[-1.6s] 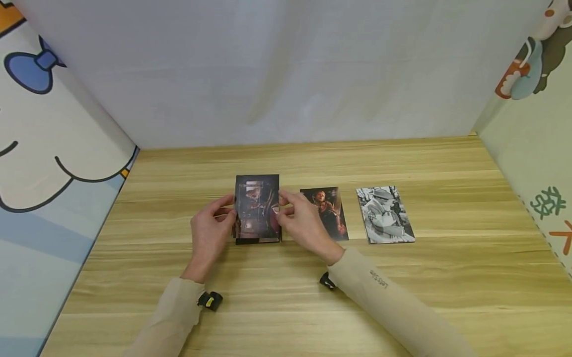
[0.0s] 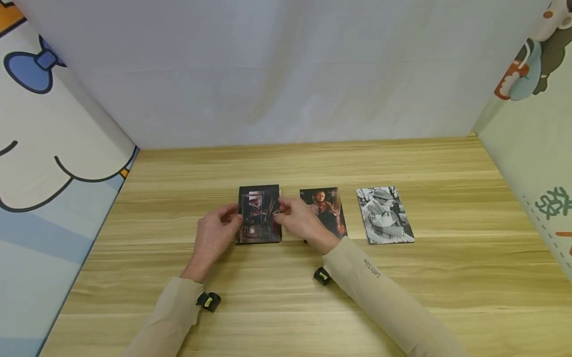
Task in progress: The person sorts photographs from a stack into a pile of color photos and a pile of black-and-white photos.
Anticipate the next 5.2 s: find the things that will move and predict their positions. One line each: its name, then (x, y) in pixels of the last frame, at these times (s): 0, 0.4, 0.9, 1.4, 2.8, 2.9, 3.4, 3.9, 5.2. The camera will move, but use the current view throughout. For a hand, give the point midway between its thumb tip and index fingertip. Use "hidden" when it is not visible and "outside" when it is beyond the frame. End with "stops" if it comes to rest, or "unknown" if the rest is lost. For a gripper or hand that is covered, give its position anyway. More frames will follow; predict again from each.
left hand: (239, 208) (240, 208) (240, 209) (241, 209) (241, 209) (241, 209) (244, 208) (253, 210) (304, 217)
right hand: (273, 205) (273, 204) (274, 206) (273, 207) (276, 202) (278, 203) (288, 205) (304, 207) (336, 208)

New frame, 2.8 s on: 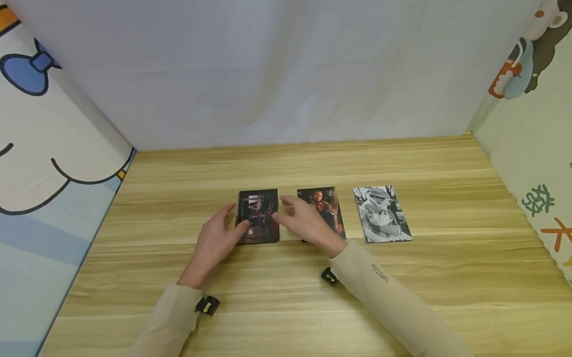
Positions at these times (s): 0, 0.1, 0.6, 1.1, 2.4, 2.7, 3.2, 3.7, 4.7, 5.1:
color portrait photo of a man: (321, 213) (321, 213) (321, 213) (321, 213) (321, 213) (321, 213) (321, 213) (319, 213) (322, 208) (323, 201)
left hand: (239, 210) (239, 209) (242, 209) (251, 210) (302, 217) (307, 218) (312, 220) (313, 220) (309, 216) (295, 203)
right hand: (274, 202) (275, 203) (285, 205) (301, 206) (334, 208) (331, 208) (327, 208) (327, 205) (336, 200) (340, 197)

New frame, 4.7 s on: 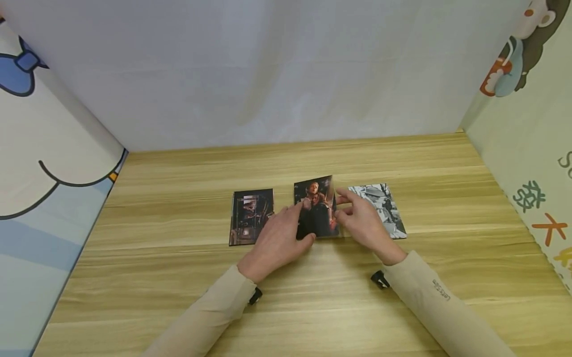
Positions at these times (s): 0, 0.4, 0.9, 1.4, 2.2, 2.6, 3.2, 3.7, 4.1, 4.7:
color portrait photo of a man: (316, 207) (318, 200) (313, 198) (306, 198) (293, 198) (285, 199) (272, 199) (259, 202) (254, 204) (252, 208)
left hand: (304, 216) (290, 203) (283, 196) (277, 196) (266, 197) (259, 198) (248, 198) (236, 201) (231, 202) (230, 206)
right hand: (331, 199) (335, 196) (331, 195) (324, 195) (311, 195) (303, 195) (292, 195) (281, 200) (276, 203) (271, 208)

